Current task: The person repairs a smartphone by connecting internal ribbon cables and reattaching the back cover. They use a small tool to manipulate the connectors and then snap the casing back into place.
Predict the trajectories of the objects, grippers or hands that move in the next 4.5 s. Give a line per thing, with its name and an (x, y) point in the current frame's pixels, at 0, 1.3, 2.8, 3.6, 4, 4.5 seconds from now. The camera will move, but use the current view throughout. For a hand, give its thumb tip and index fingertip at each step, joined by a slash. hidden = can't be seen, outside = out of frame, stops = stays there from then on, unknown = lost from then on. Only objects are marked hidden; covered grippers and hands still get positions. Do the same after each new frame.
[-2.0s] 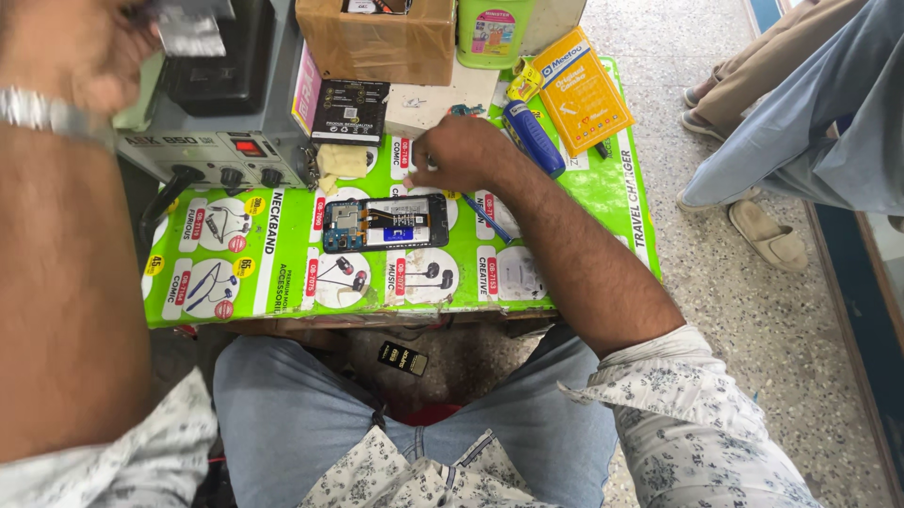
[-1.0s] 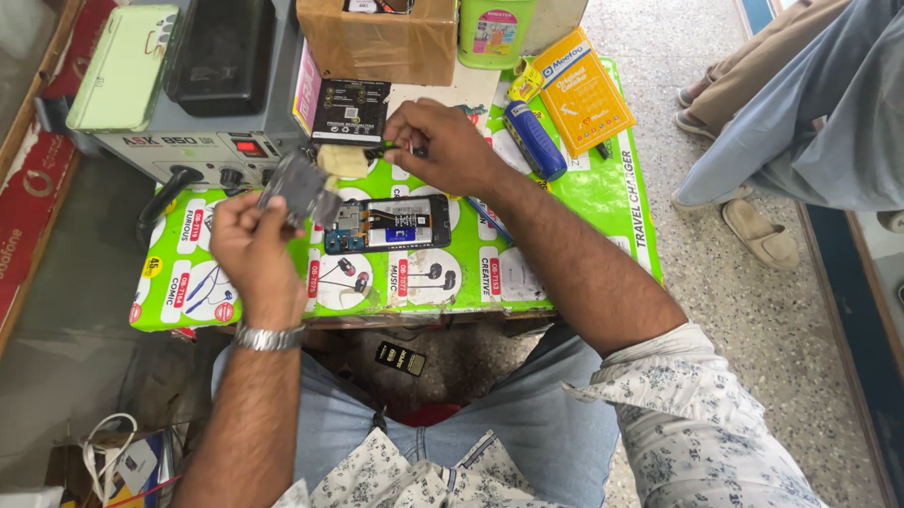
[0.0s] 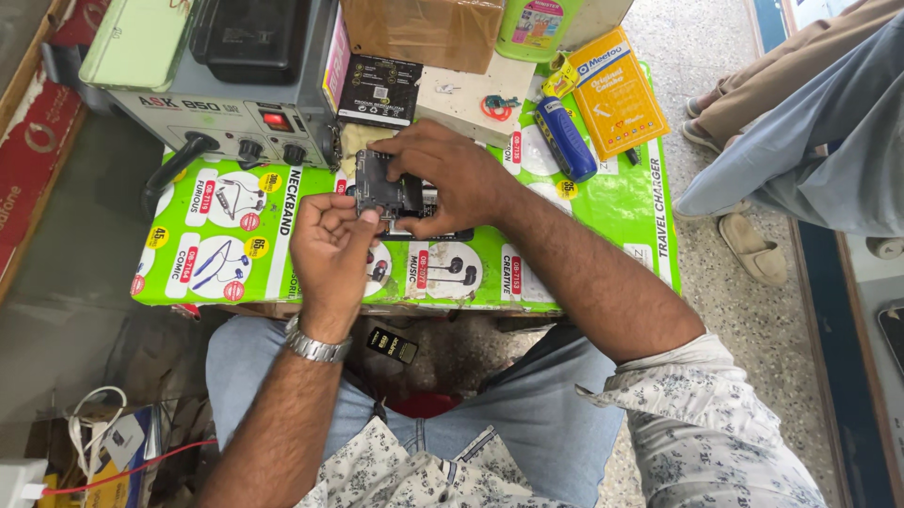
opened black smartphone: (412, 223) (388, 213) (407, 219) (416, 148) (409, 153) (407, 151)
dark inner motherboard cover plate: (383, 183) (366, 206) (369, 210) (422, 112) (408, 138) (404, 144)
left hand: (370, 213)/(348, 201) (352, 242)/(344, 230) (352, 247)/(344, 233) (391, 97)/(398, 99) (373, 127)/(385, 127) (398, 141)/(390, 137)
right hand: (406, 227)/(400, 178) (386, 242)/(361, 202) (381, 229)/(380, 180) (448, 119)/(454, 112) (430, 141)/(438, 130) (437, 137)/(434, 138)

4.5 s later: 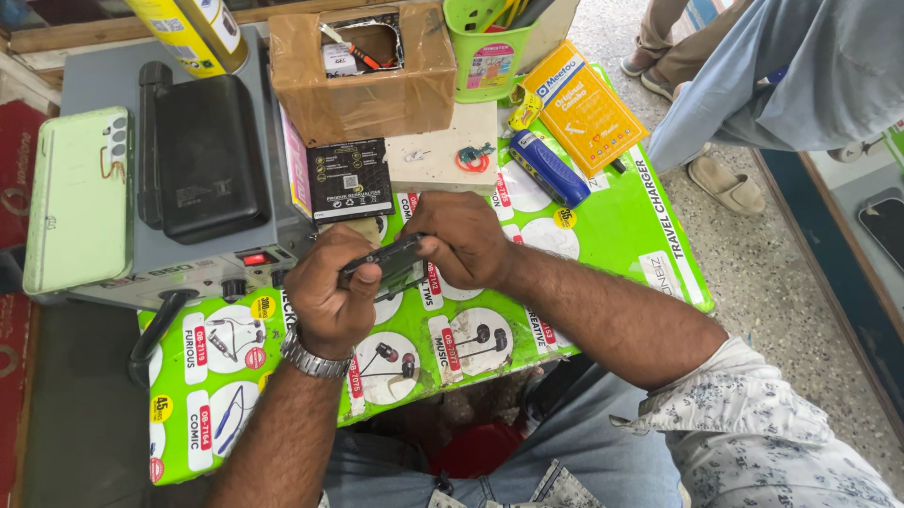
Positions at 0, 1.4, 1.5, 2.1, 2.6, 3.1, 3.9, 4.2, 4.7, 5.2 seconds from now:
opened black smartphone: (391, 268) (380, 244) (381, 246) (394, 250) (401, 245) (406, 251) (409, 257) (425, 258) (463, 288) (472, 306)
dark inner motherboard cover plate: (386, 260) (360, 211) (359, 220) (370, 224) (380, 210) (384, 216) (383, 218) (399, 218) (414, 278) (417, 311)
left hand: (380, 265)/(369, 256) (336, 230)/(328, 181) (337, 231)/(331, 184) (346, 238)/(341, 194) (353, 240)/(345, 188) (348, 234)/(358, 219) (357, 246)/(358, 219) (385, 263)/(373, 222) (421, 299)/(411, 280) (440, 328)/(435, 310)
right hand: (416, 242)/(411, 239) (405, 213)/(393, 174) (401, 231)/(396, 182) (412, 234)/(419, 212) (418, 207)/(424, 199) (416, 200)/(419, 196) (411, 187)/(404, 197) (412, 177)/(397, 196) (392, 250)/(384, 268) (405, 292)/(408, 306)

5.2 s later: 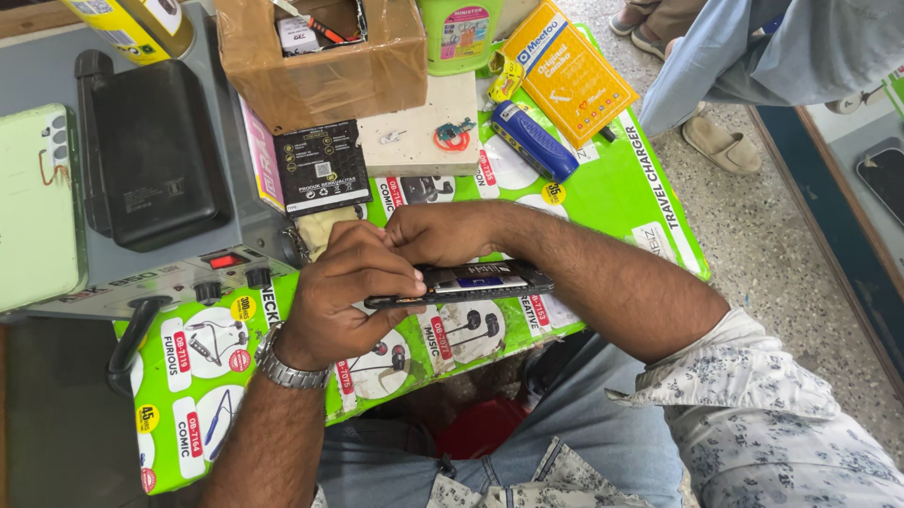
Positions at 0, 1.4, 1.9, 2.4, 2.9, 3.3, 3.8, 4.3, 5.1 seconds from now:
opened black smartphone: (458, 284) (402, 237) (390, 237) (391, 242) (391, 239) (383, 239) (391, 243) (397, 247) (410, 256)
dark inner motherboard cover plate: (400, 292) (367, 202) (359, 199) (363, 201) (363, 199) (355, 197) (358, 201) (365, 213) (370, 225)
left hand: (423, 309)/(415, 291) (360, 257)/(326, 192) (345, 244)/(322, 192) (345, 244)/(315, 179) (347, 243)/(316, 179) (337, 240)/(309, 178) (356, 245)/(307, 191) (368, 255)/(316, 199) (380, 253)/(338, 203)
right hand: (387, 273)/(392, 287) (383, 160)/(380, 169) (374, 210)/(363, 156) (381, 231)/(352, 154) (377, 228)/(350, 152) (389, 192)/(352, 150) (380, 191)/(342, 157) (376, 202)/(333, 175) (373, 213)/(328, 192)

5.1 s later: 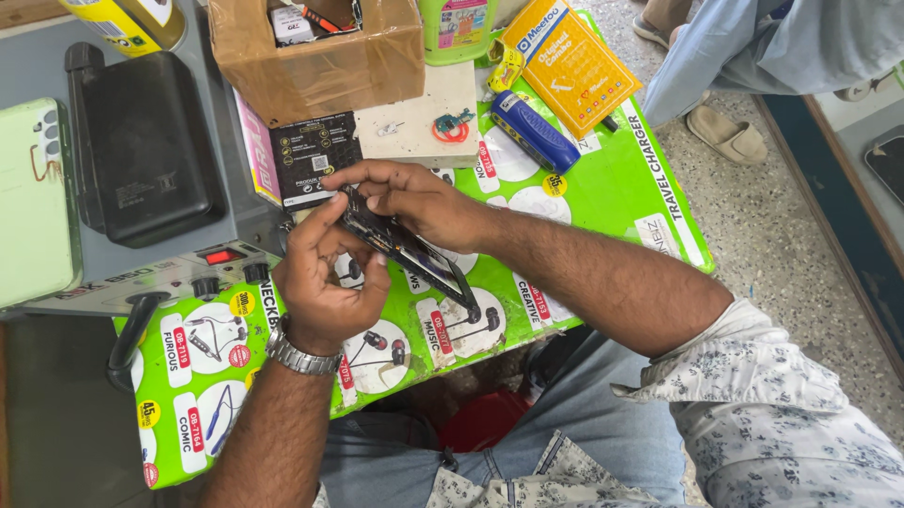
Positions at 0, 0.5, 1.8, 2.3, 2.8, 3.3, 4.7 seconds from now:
opened black smartphone: (408, 253) (413, 253) (412, 350) (419, 315) stops
dark inner motherboard cover plate: (369, 220) (370, 241) (372, 373) (377, 338) stops
light green phone back cover: (30, 202) (30, 202) (30, 202) (30, 202) (30, 202) (30, 202) (384, 196)
left hand: (378, 249)/(335, 197) (328, 264)/(295, 238) outside outside (359, 502)/(276, 500) (240, 448)/(202, 449) (416, 333)/(393, 333)
right hand: (371, 208)/(326, 186) (378, 220)/(332, 201) (377, 335)/(353, 321) (429, 102)/(457, 99) (548, 61)/(569, 52) (522, 115)/(534, 104) (401, 272)/(342, 199)

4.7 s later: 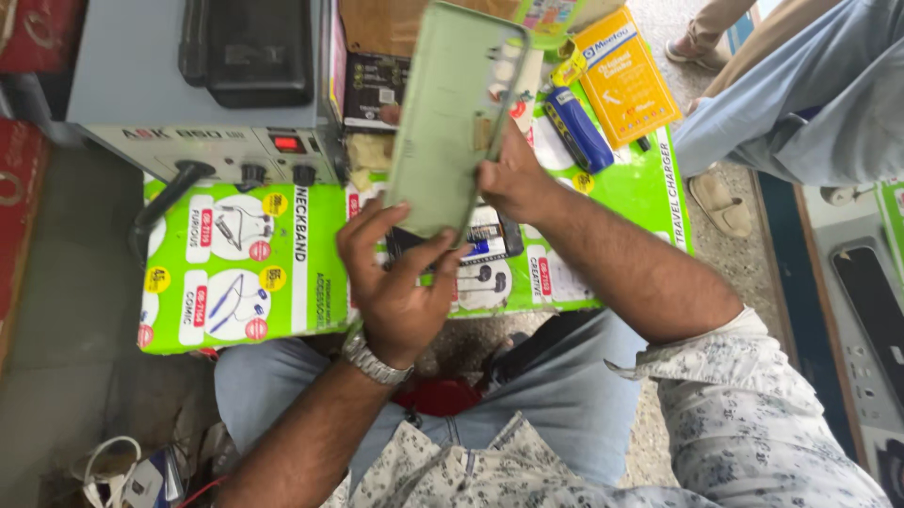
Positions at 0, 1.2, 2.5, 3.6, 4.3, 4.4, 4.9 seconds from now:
light green phone back cover: (455, 123) (446, 188) (441, 219) (438, 225) (430, 224) stops
left hand: (460, 247)/(449, 236) (431, 161)/(427, 160) (405, 258)/(429, 203) (394, 276)/(433, 202) stops
right hand: (487, 176)/(434, 105) (459, 217)/(453, 207) (441, 253)/(419, 234) (435, 270)/(421, 250) (426, 271)/(408, 246) (428, 270)/(414, 249) (434, 268)/(418, 256)

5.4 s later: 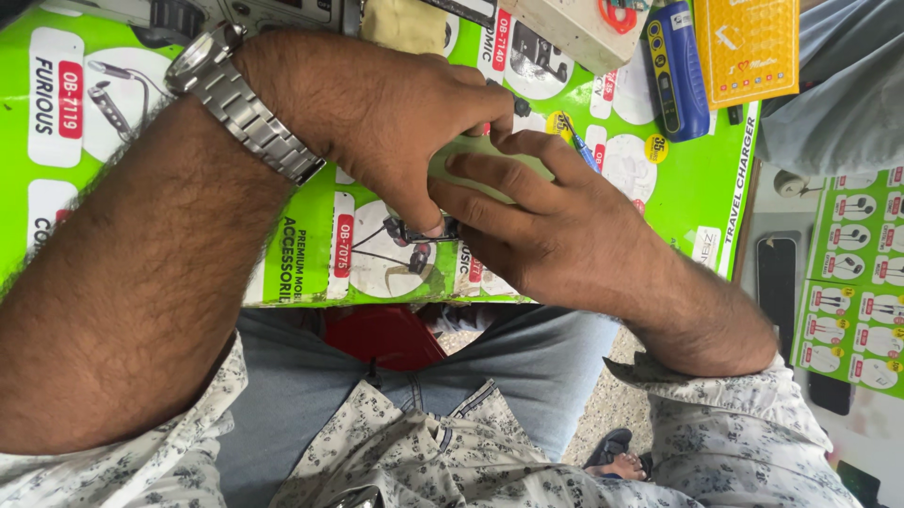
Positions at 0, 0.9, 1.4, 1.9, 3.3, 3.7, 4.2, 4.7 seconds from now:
light green phone back cover: (487, 169) (505, 172) (491, 172) (490, 168) (492, 166) (494, 164) (507, 162) (509, 164)
left hand: (428, 236)/(492, 135) (427, 236)/(501, 135) (421, 240)/(492, 132) (426, 227)/(494, 139) (427, 222)/(495, 137) (421, 222)/(490, 137) (430, 209)/(498, 144) (422, 219)/(501, 143)
right hand: (474, 240)/(458, 214) (524, 248)/(525, 247) (504, 224)/(520, 204) (507, 207)/(508, 210) (504, 203)/(507, 208) (505, 205)/(509, 210) (516, 230)/(507, 226) (514, 229)/(508, 226)

